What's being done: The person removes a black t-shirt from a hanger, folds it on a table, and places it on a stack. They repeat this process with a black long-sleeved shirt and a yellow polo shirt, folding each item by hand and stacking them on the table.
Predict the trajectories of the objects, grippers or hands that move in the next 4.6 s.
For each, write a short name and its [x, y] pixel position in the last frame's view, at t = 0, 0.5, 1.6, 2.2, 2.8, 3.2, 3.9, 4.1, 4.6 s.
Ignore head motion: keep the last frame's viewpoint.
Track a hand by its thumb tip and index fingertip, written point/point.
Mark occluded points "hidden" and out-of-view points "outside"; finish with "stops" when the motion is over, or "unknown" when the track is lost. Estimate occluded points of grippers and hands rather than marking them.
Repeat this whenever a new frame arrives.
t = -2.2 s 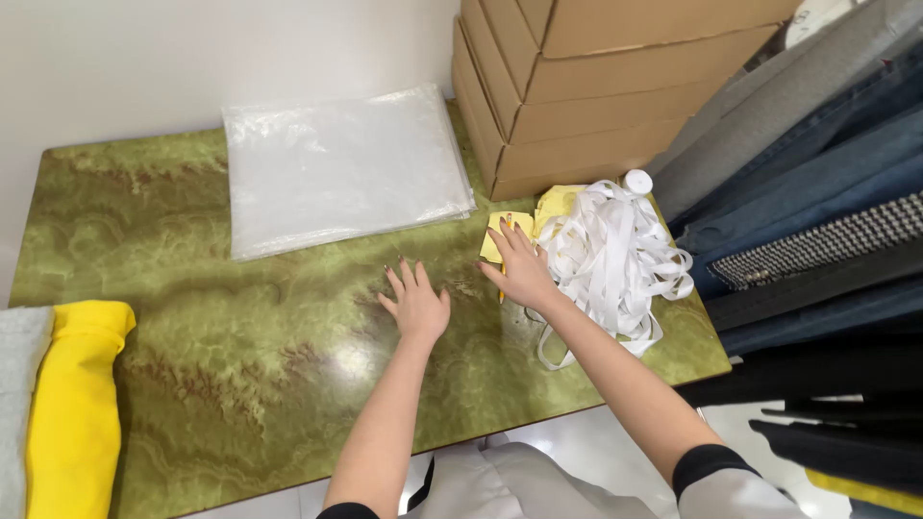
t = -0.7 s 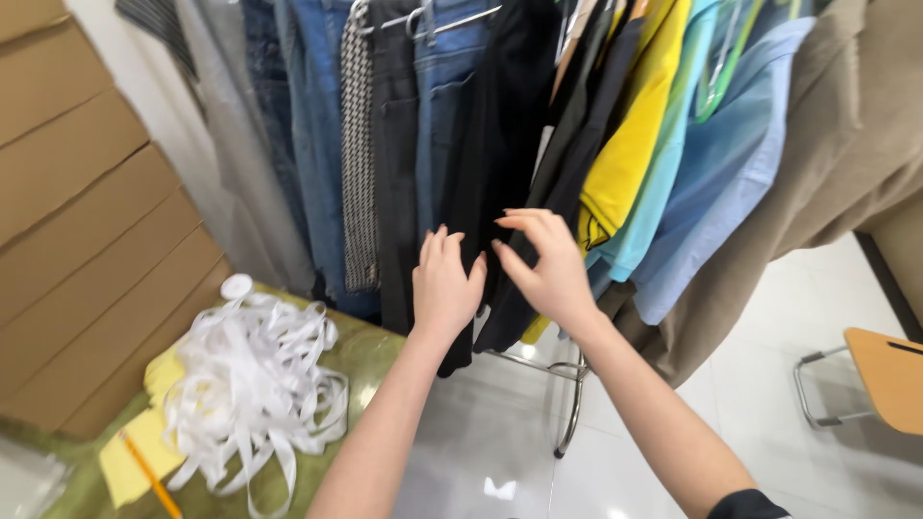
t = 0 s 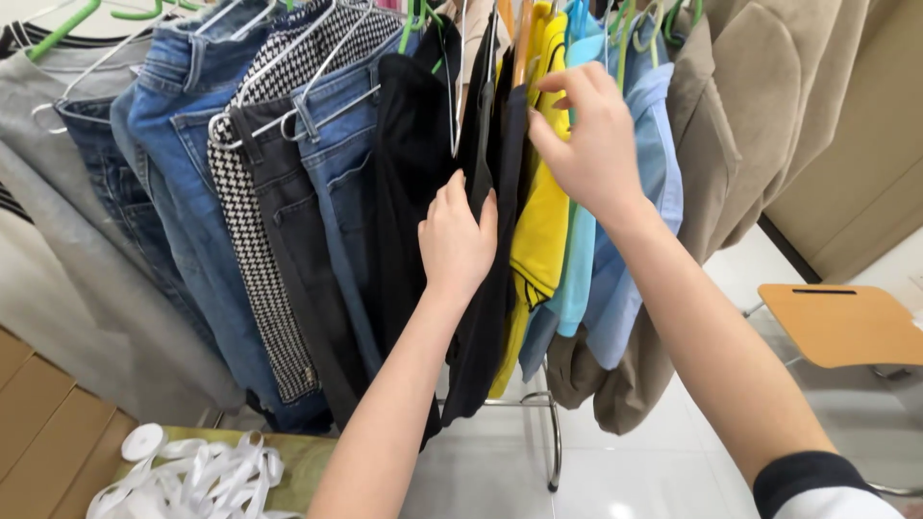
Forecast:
black printed t-shirt: [480, 166] [473, 166] [529, 255] [581, 438] [532, 463] [460, 455] [457, 446] [448, 449] [379, 474]
white wire hanger: [492, 43] [489, 24] [528, 88] [543, 299] [487, 364] [449, 387] [454, 366] [457, 341] [510, 322]
left hand: [490, 196]/[460, 174] [491, 182]/[473, 174] [468, 207]/[454, 201] [485, 281]/[482, 254] [414, 380]/[410, 384] [373, 420]/[377, 418] [285, 440]/[288, 454] [286, 434]/[290, 457] [356, 391]/[338, 426]
right hand: [538, 112]/[543, 94] [484, 79]/[494, 68] [561, 139]/[564, 155] [597, 342]/[631, 362] [543, 369]/[566, 378] [452, 378]/[485, 385] [473, 351]/[500, 366] [480, 333]/[496, 355] [529, 279]/[560, 318]

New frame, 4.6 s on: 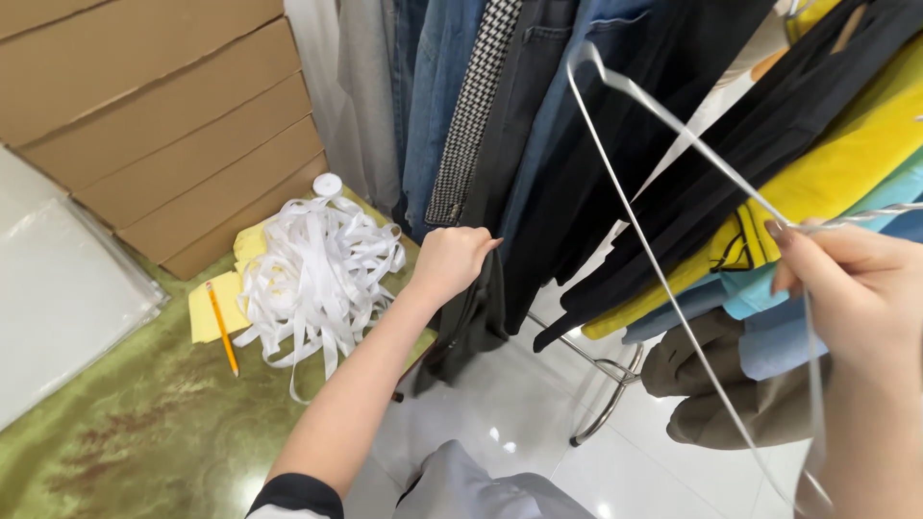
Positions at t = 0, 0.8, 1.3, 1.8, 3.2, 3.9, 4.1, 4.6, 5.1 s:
black printed t-shirt: [473, 317] [518, 294] [503, 279] [504, 264] [478, 278] [489, 373] [493, 414] outside outside
white wire hanger: [736, 245] [914, 60] outside outside [805, 12] hidden hidden hidden hidden
left hand: [499, 240]/[470, 257] [536, 203]/[508, 219] [541, 192]/[517, 208] [534, 187]/[510, 203] [515, 187]/[497, 199] [495, 298]/[481, 310] [454, 354]/[443, 369] outside outside
right hand: [772, 225]/[776, 285] outside outside outside unknown

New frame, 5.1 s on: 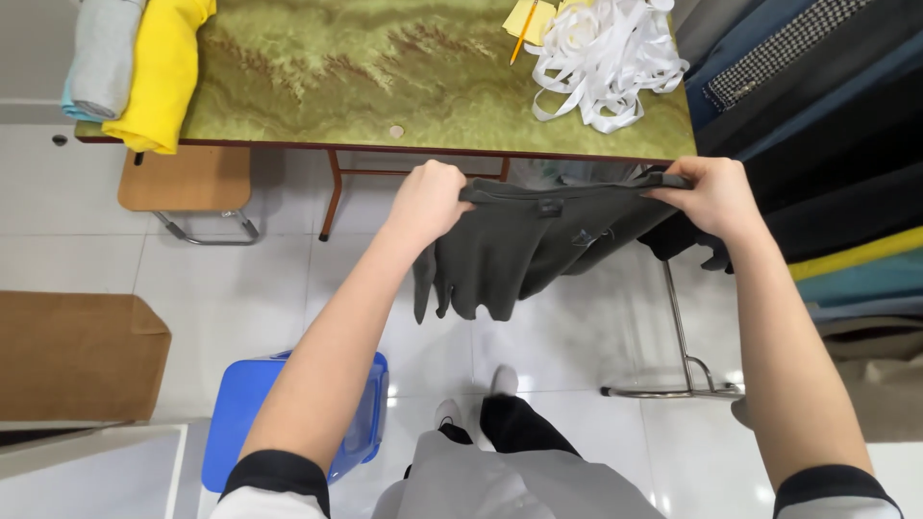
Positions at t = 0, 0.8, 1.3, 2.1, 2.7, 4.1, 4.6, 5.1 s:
black printed t-shirt: [526, 245] [502, 325] [448, 334] [426, 25] outside [403, 67] [392, 32] [395, 53]
left hand: [471, 206]/[454, 201] [382, 280]/[369, 292] [327, 283]/[309, 293] outside outside [347, 16]/outside outside [325, 12]/outside
right hand: [648, 192]/[671, 193] [606, 254]/[612, 247] [576, 258]/[586, 249] outside outside [468, 4]/outside outside [461, 18]/[482, 7]

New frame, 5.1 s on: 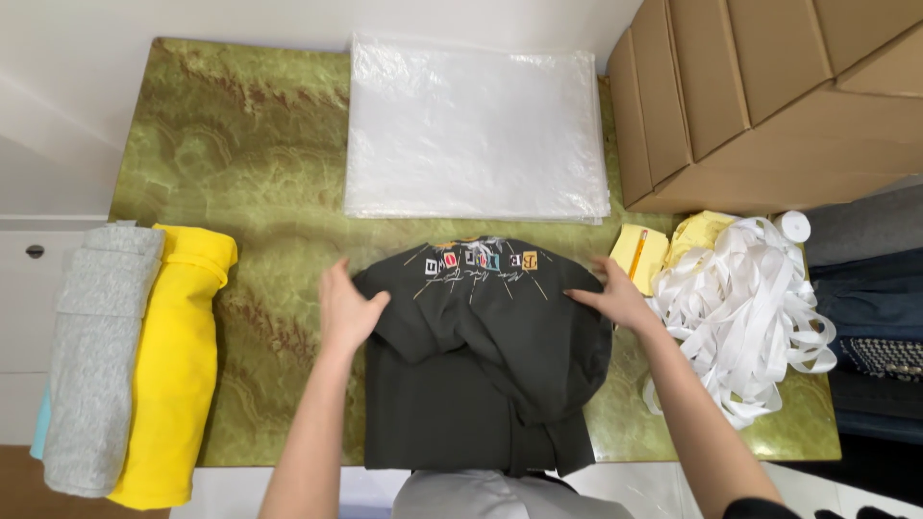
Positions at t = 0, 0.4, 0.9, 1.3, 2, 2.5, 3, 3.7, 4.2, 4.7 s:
black printed t-shirt: [479, 353] [480, 359] [480, 359] [482, 359] [472, 318] [475, 318] [470, 314] [465, 325] [468, 338] [468, 348]
left hand: [385, 297]/[348, 267] [418, 302]/[409, 271] [416, 297]/[420, 279] [429, 280]/[423, 240] [422, 284]/[425, 263] [439, 292]/[428, 249] [418, 288]/[419, 278] [423, 318]/[416, 280] [415, 342]/[414, 322] [431, 359]/[417, 343]
right hand: [567, 298]/[588, 264] [530, 293]/[534, 264] [553, 292]/[551, 266] [541, 264]/[547, 234] [543, 285]/[540, 260] [529, 278]/[532, 239] [528, 296]/[530, 274] [518, 320]/[522, 279] [520, 346]/[524, 322] [505, 356]/[522, 347]

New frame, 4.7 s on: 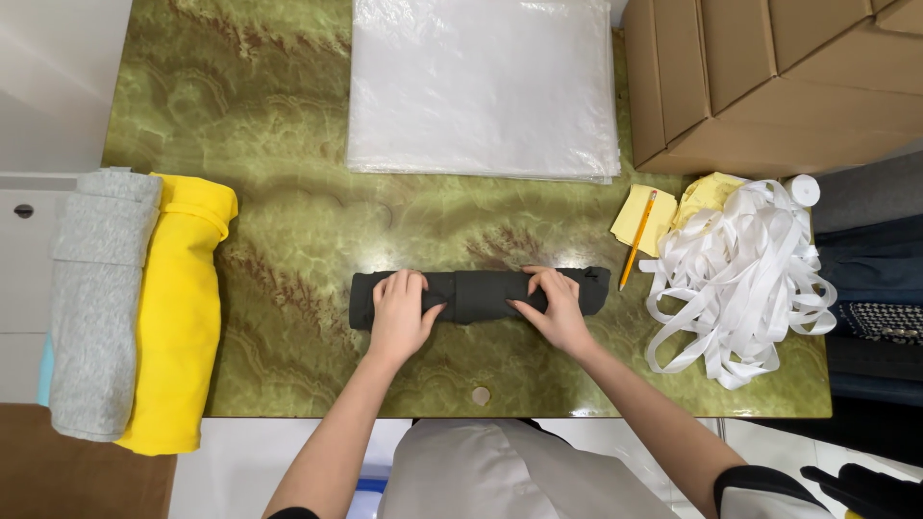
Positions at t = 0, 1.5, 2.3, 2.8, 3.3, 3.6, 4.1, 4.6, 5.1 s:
black printed t-shirt: [476, 296] [221, 293] [107, 284] [110, 281] [109, 284] [112, 279] [133, 301] stops
left hand: [439, 307]/[424, 290] [192, 377]/[140, 383] [116, 359]/outside [124, 351]/[16, 348] [130, 342]/[26, 340] [145, 334]/[26, 328] [287, 269]/[242, 245] [544, 229]/[527, 203] [619, 241]/[598, 210]
right hand: [514, 303]/[531, 294] [249, 266]/[220, 230] [140, 261]/[46, 214] [97, 270]/[55, 210] [79, 264]/[71, 209] [134, 239]/[133, 196] [373, 225]/[373, 198] [606, 203]/[617, 179] [674, 211]/[687, 185]

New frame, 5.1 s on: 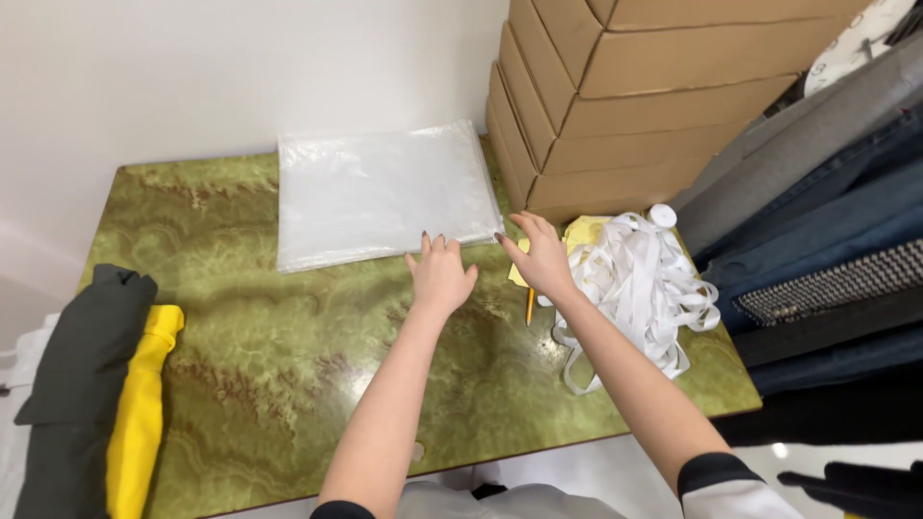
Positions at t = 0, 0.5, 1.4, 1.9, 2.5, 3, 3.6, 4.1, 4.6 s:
left hand: [473, 270]/[455, 252] [468, 289]/[449, 268] [567, 459]/[535, 425] outside outside outside outside outside outside
right hand: [500, 238]/[510, 219] [504, 259]/[516, 236] [606, 439]/[605, 394] outside outside outside outside outside outside

